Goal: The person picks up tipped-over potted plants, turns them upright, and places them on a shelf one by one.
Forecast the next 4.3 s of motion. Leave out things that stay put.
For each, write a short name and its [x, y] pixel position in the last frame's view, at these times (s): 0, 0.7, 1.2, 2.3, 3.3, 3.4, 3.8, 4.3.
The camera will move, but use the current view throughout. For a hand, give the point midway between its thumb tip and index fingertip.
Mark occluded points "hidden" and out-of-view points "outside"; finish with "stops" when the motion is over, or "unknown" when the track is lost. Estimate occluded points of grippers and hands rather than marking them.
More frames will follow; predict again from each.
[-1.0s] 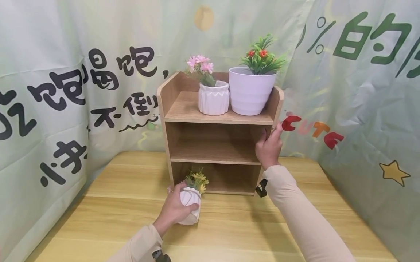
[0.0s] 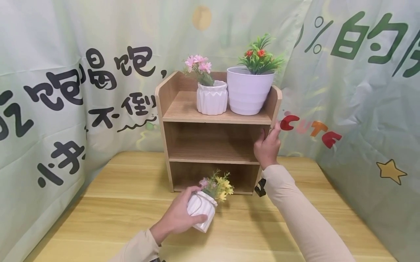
small white ribbed pot with yellow and pink flowers: [203, 208] [203, 209] [201, 192] [188, 149] [182, 117] [182, 113] [183, 104] [183, 101]
left hand: [207, 204] [207, 206] [201, 193] [190, 150] [187, 115] [188, 111] [191, 102] [192, 99]

